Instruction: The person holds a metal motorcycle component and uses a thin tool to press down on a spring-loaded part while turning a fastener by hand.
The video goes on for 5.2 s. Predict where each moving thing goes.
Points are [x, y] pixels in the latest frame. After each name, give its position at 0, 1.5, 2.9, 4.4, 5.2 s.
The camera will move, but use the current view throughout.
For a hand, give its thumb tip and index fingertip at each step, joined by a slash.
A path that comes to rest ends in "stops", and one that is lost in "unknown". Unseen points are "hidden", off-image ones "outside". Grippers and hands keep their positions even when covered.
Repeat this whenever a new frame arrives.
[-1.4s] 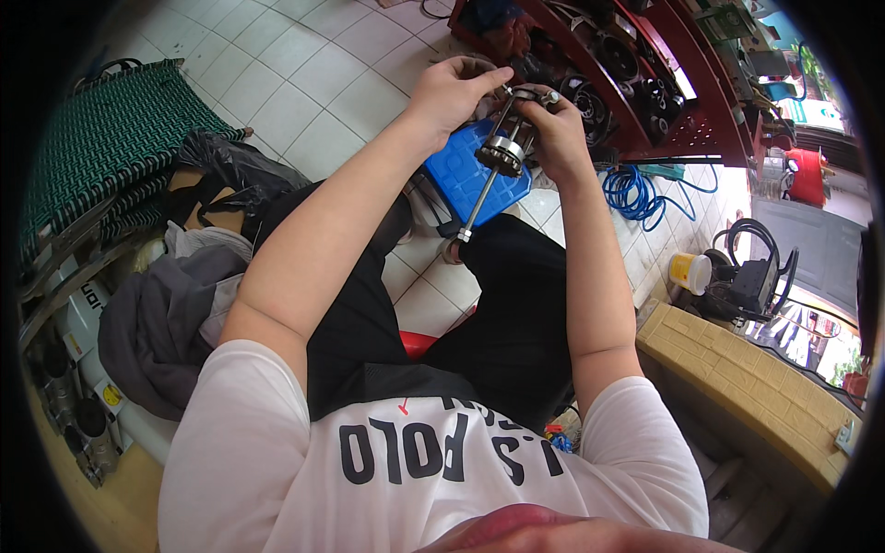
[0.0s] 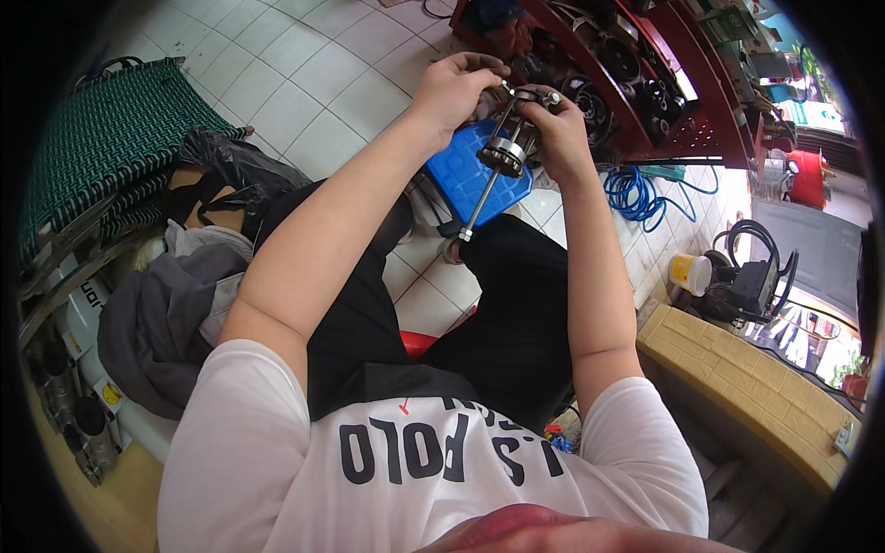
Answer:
left hand: [506, 69]/[504, 69] [512, 85]/[506, 84] [510, 83]/[506, 85] [513, 83]/[509, 77] [514, 88]/[507, 89]

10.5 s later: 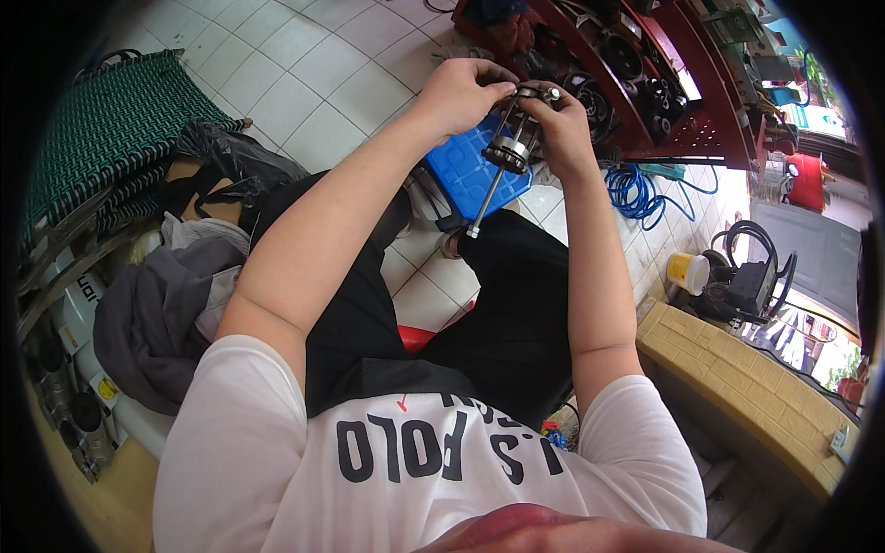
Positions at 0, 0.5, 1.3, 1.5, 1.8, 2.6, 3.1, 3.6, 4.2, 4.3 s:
metal bearing puller assembly with long threaded bolt: [514, 137] [515, 137] [519, 140] [524, 140] [510, 133] [510, 119] [504, 90] [521, 83] [515, 90] [514, 91]
left hand: [513, 88]/[513, 87] [516, 86]/[504, 85] [515, 91]/[507, 91] [518, 92]/[507, 91] [519, 91]/[497, 102] [509, 74]/[536, 105] [527, 85]/[506, 79] [535, 106]/[508, 65] [524, 116]/[510, 79] [523, 115]/[510, 79]
right hand: [523, 101]/[521, 90] [525, 100]/[521, 88] [523, 102]/[519, 91] [525, 102]/[519, 92] [525, 97]/[525, 86] [531, 90]/[538, 71] [551, 83]/[545, 82] [576, 79]/[558, 77] [564, 80]/[553, 85] [563, 80]/[552, 85]

